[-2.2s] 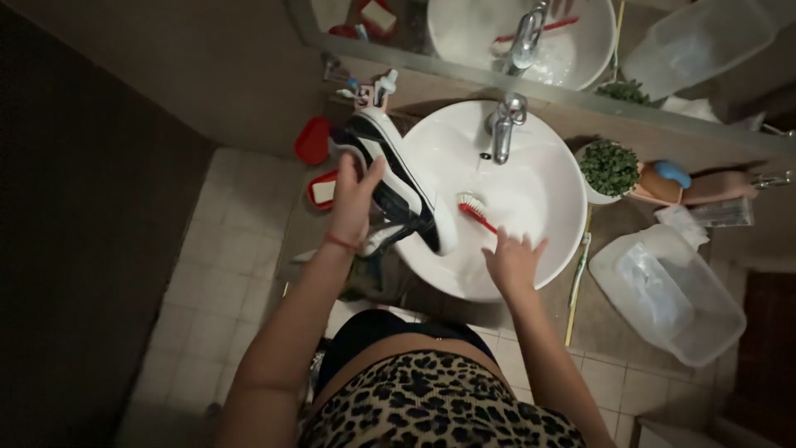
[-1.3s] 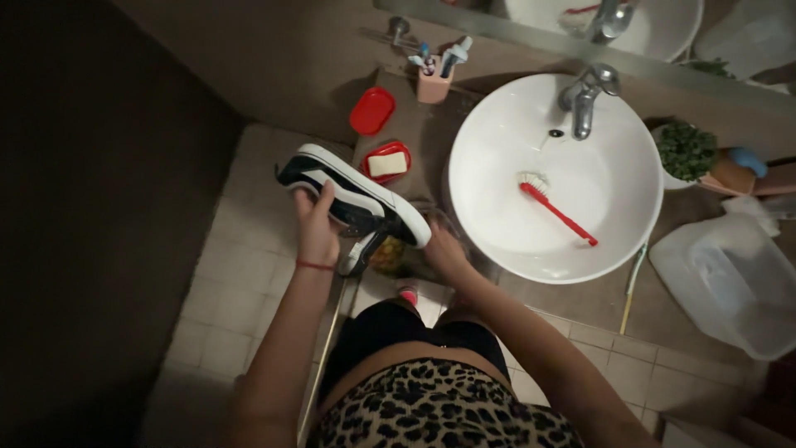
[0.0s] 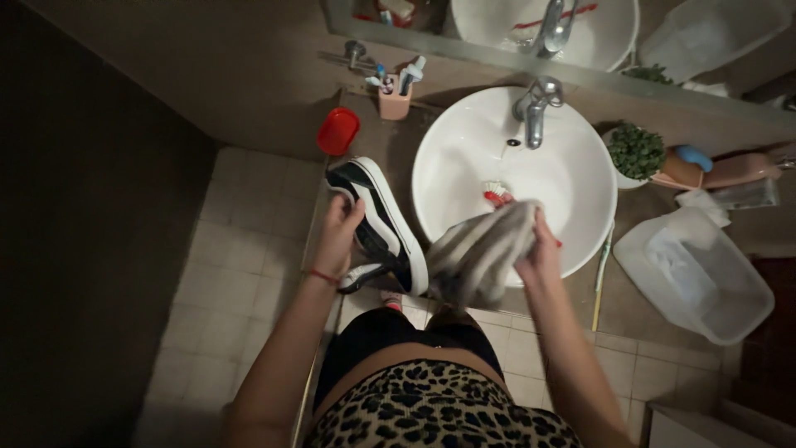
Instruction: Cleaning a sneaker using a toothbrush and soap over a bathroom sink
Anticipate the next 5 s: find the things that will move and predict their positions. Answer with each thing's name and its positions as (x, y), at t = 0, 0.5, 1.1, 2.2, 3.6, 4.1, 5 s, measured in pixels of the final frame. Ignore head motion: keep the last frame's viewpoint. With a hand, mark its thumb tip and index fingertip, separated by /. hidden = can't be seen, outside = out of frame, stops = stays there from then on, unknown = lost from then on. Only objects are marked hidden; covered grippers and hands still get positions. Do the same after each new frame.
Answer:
black and white sneaker: (381, 229) (397, 222) (407, 223) (413, 223) (409, 224) stops
grey cleaning cloth: (479, 255) (477, 237) (475, 242) (465, 259) (462, 260) (461, 255) (473, 241)
left hand: (364, 198)/(359, 189) (383, 192)/(376, 183) (395, 189)/(389, 183) (418, 190)/(413, 184) (413, 195)/(410, 188) (403, 191)/(400, 186) (408, 188)/(401, 186)
right hand: (532, 206)/(511, 202) (513, 154)/(507, 152) (515, 158)/(507, 169) (440, 202)/(440, 186) (437, 226)/(426, 220) (441, 238)/(435, 231) (419, 234)/(411, 224)

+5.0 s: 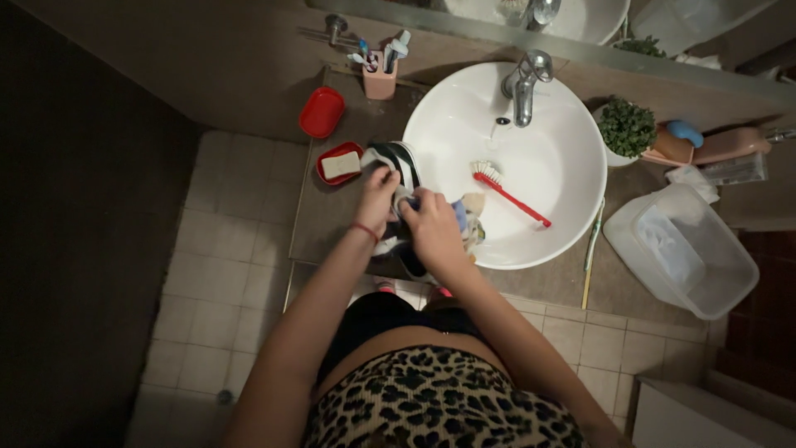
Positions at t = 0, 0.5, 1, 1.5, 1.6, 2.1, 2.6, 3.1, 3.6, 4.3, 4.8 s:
black and white sneaker: (394, 205) (395, 207) (395, 211) (397, 213) (396, 214) (385, 189) (367, 168) (360, 156) (372, 148) (376, 140) (374, 153)
grey cleaning cloth: (463, 220) (463, 221) (463, 223) (449, 245) (459, 239) (382, 254) (412, 200) (430, 165) (401, 183) (404, 178) (398, 186)
left hand: (397, 169)/(390, 168) (396, 167)/(392, 165) (394, 166)/(391, 166) (390, 173)/(382, 172) (393, 178)/(387, 173) (372, 173)/(375, 167) (355, 166)/(353, 157) (355, 144)/(350, 132) (384, 149)/(382, 138) (361, 138)/(375, 153) (365, 143)/(378, 136)
right hand: (409, 216)/(401, 206) (407, 217)/(398, 211) (417, 222)/(406, 219) (466, 242)/(456, 232) (472, 238)/(469, 212) (370, 267)/(368, 231) (439, 180)/(445, 156) (456, 125)/(483, 91) (405, 133)/(389, 118) (429, 131)/(411, 106) (397, 155)/(392, 147)

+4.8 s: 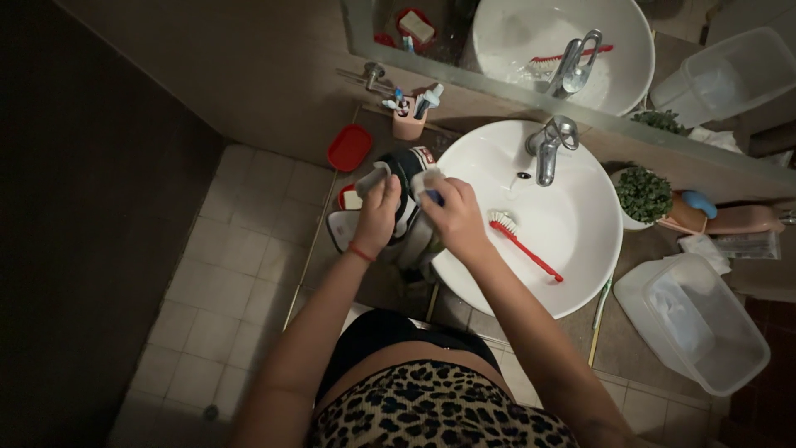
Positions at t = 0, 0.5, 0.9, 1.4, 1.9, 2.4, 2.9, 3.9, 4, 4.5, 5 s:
black and white sneaker: (398, 193) (402, 197) (396, 193) (388, 202) (386, 204) (399, 218) (389, 230) (394, 219) (394, 217) (400, 214) (394, 216)
grey cleaning cloth: (420, 230) (422, 236) (423, 233) (414, 237) (413, 241) (429, 242) (426, 233) (446, 217) (442, 232) (434, 225) (425, 235)
left hand: (392, 183)/(403, 176) (393, 181)/(402, 177) (385, 182)/(399, 194) (381, 184)/(378, 222) (383, 204)/(389, 221) (411, 240)/(402, 252) (390, 231)/(394, 238) (424, 290)/(409, 265) (430, 286)/(405, 271) (435, 298)/(419, 285) (439, 299)/(415, 291)
right hand: (423, 200)/(419, 192) (426, 204)/(424, 199) (444, 194)/(444, 191) (421, 215)/(418, 220) (425, 212)/(420, 211) (417, 261)/(431, 199) (424, 248)/(421, 230) (455, 223)/(449, 210) (448, 234)/(435, 231) (436, 202)/(432, 207) (437, 226)/(420, 230)

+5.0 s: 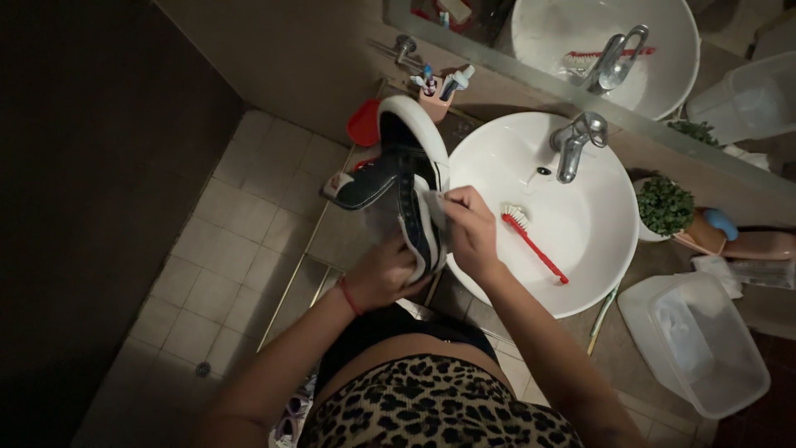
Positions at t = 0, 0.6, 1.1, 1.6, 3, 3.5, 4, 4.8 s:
black and white sneaker: (408, 189) (409, 191) (402, 189) (388, 189) (373, 234) (387, 246) (365, 245) (369, 233)
grey cleaning cloth: (437, 212) (435, 219) (443, 252) (451, 228) (402, 270) (406, 282) stops
green and white toothbrush: (604, 314) (604, 314) (604, 314) (604, 314) (604, 314) (604, 314) (589, 280) (535, 210)
left hand: (443, 278)/(419, 268) (438, 279)/(418, 270) (439, 277)/(419, 269) (419, 265)/(402, 255) (358, 298)/(351, 275) (388, 214)/(377, 232) (359, 223)/(363, 230) (361, 218)/(357, 231)
right hand: (450, 205)/(432, 207) (437, 217)/(428, 216) (437, 254)/(433, 253) (470, 221)/(454, 209) (418, 271)/(422, 256) (669, 327)/(652, 313) (584, 294)/(591, 298) (540, 227)/(542, 225)

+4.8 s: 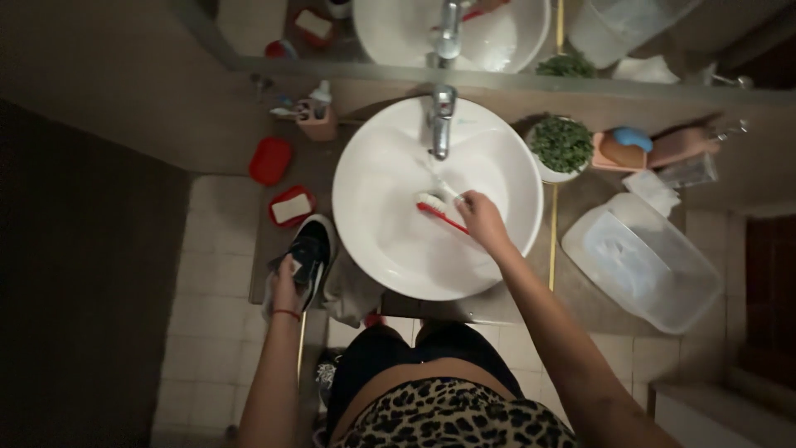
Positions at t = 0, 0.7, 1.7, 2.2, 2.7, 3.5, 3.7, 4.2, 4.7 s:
green and white toothbrush: (446, 188) (464, 183) (321, 205) (316, 216) (317, 212) (319, 209) (332, 202) (317, 201) (421, 224)
left hand: (291, 252)/(297, 264) (286, 269)/(285, 286) (316, 273)/(318, 283) (272, 238)/(250, 204) (310, 222)/(281, 198) (309, 219)/(283, 198) (310, 222)/(282, 198) (295, 217)/(269, 200) (303, 225)/(321, 244)
right hand: (456, 203)/(459, 199) (463, 191)/(465, 189) (322, 215)/(320, 212) (319, 222)/(318, 216) (322, 218)/(321, 215) (321, 220)/(319, 211) (338, 214)/(334, 206) (317, 213)/(314, 206) (418, 223)/(412, 223)

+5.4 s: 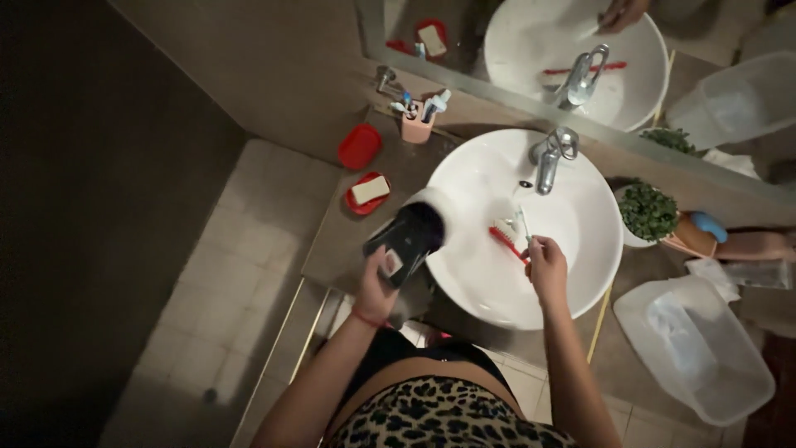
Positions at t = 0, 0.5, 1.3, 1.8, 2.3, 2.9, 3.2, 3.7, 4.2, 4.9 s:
black and white sneaker: (408, 239) (429, 231) (435, 231) (433, 222) (426, 234) (420, 242) (421, 239) (420, 236) stops
green and white toothbrush: (525, 233) (474, 251) (499, 244) (496, 243) (499, 232) (500, 240) (493, 247) stops
left hand: (382, 250)/(385, 252) (441, 230)/(454, 227) (411, 208)/(450, 210) (439, 238)/(449, 226) (440, 218)/(456, 225) (457, 243)/(449, 218) (453, 233)/(443, 210) (456, 227)/(450, 210) stops
right hand: (536, 240)/(531, 239) (483, 262)/(477, 263) (500, 259)/(498, 256) (451, 275)/(489, 255) (465, 267)/(490, 246) (477, 245)/(491, 237) (501, 250)/(496, 256) (495, 251)/(497, 258) stops

